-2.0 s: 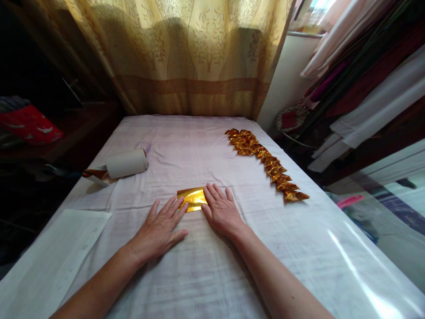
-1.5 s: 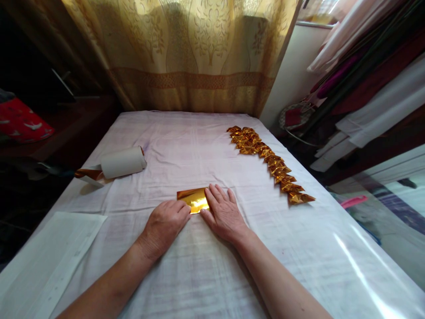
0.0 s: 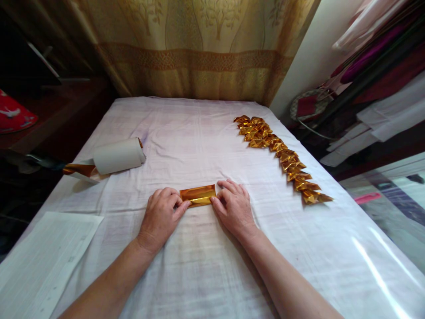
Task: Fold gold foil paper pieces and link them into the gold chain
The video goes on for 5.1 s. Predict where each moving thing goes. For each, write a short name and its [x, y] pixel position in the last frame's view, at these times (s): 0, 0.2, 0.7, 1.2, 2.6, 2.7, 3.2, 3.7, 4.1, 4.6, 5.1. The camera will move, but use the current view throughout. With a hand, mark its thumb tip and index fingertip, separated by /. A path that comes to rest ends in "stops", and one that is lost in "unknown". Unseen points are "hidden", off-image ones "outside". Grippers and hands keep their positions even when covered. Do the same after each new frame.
left hand: [186, 201]/[181, 208] [186, 201]/[180, 208] [186, 201]/[179, 207] [203, 218]/[207, 207] [209, 229]/[209, 206] [209, 228]/[209, 206] [207, 227]/[208, 208] [209, 226]/[208, 205] [200, 230]/[198, 207] [188, 230]/[188, 208] [184, 228]/[189, 208]
right hand: [214, 197]/[215, 201] [214, 197]/[215, 201] [213, 197]/[215, 202] [214, 196]/[215, 201] [214, 197]/[211, 196] [211, 198]/[211, 195] [220, 198]/[212, 196] [209, 216]/[206, 196] [208, 216]/[207, 196] [205, 218]/[205, 195] [204, 222]/[202, 201]

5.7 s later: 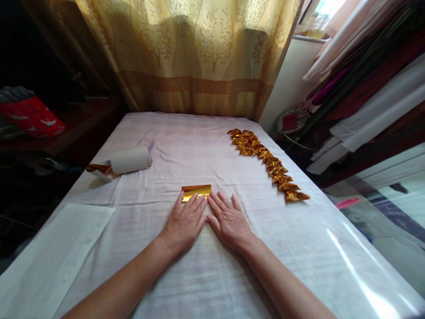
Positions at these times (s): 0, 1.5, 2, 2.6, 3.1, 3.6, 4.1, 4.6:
gold foil paper sheet: [197, 192] [198, 195] [198, 186] [203, 194] [200, 194] [197, 203] stops
left hand: [206, 216]/[209, 201] [184, 200]/[183, 201] [202, 207]/[200, 192] [188, 197]/[194, 196] [188, 207]/[195, 203] [193, 221]/[193, 218] [191, 218]/[189, 220] [190, 216]/[187, 219]
right hand: [208, 215]/[206, 198] [213, 199]/[211, 190] [207, 199]/[205, 195] [216, 193]/[220, 173] [213, 202]/[206, 202] [212, 212]/[207, 214] [212, 214]/[210, 216] [211, 212]/[211, 216]

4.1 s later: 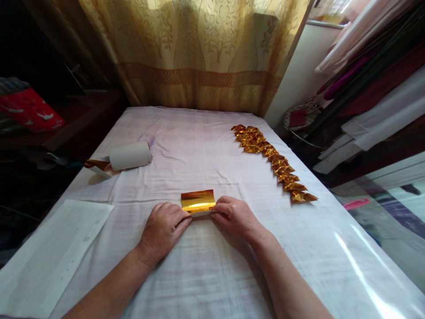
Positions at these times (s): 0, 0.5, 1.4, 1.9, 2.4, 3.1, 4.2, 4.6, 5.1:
left hand: [190, 217]/[188, 219] [190, 215]/[187, 218] [187, 212]/[185, 209] [187, 211]/[187, 212] [190, 212]/[186, 212] [185, 214]/[181, 211] [184, 213]/[185, 204] [182, 214]/[181, 210] [186, 219]/[188, 215]
right hand: [213, 213]/[210, 215] [212, 212]/[211, 216] [212, 211]/[212, 207] [211, 208]/[212, 209] [216, 208]/[219, 209] [216, 208]/[219, 209] [218, 219]/[213, 202] stops

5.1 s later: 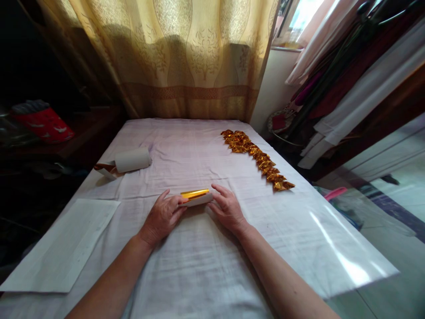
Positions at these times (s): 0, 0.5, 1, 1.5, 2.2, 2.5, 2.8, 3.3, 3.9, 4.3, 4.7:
gold foil paper sheet: [197, 198] [195, 207] [198, 209] [198, 210] [194, 205] [193, 205] [193, 203] [189, 200] stops
left hand: [184, 207]/[185, 205] [180, 198]/[174, 183] [200, 226]/[201, 206] [196, 224]/[198, 207] [185, 214]/[188, 217] [185, 210]/[188, 206] [184, 208]/[189, 206] [200, 225]/[200, 207] [203, 227]/[201, 207] stops
right hand: [210, 203]/[206, 195] [206, 196]/[204, 194] [208, 198]/[208, 190] [210, 215]/[202, 206] [203, 213]/[199, 214] [201, 204]/[202, 208] [199, 201]/[202, 206] [200, 199]/[203, 205] [199, 198]/[203, 203] stops

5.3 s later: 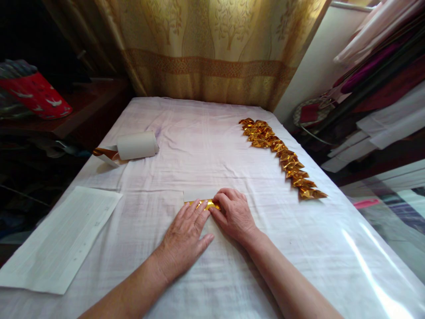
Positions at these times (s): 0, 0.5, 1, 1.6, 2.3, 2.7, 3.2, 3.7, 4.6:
left hand: [211, 233]/[211, 209] [211, 234]/[209, 212] [211, 233]/[211, 210] [210, 233]/[211, 209] [184, 238]/[190, 216] [184, 237]/[189, 216] [184, 237]/[191, 215] [186, 236]/[190, 214] [189, 239]/[194, 213]
right hand: [211, 206]/[213, 204] [222, 204]/[221, 200] [215, 206]/[212, 200] [212, 207]/[212, 201] [213, 206]/[212, 202] [215, 206]/[213, 201] [193, 236]/[193, 207] [215, 229]/[215, 201] [216, 224]/[214, 199]

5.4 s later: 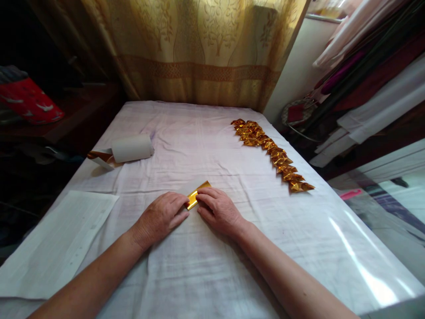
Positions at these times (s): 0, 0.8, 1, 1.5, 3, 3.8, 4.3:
gold foil paper sheet: [193, 194] [192, 189] [192, 188] stops
left hand: [187, 210]/[188, 205] [190, 205]/[190, 200] [189, 205]/[189, 201] [186, 200]/[183, 201] [184, 198]/[182, 199] [178, 212]/[186, 199] [195, 208]/[195, 197]
right hand: [199, 207]/[193, 201] [192, 204]/[190, 196] [193, 200]/[192, 200] [195, 195]/[196, 200] [196, 194]/[195, 196] stops

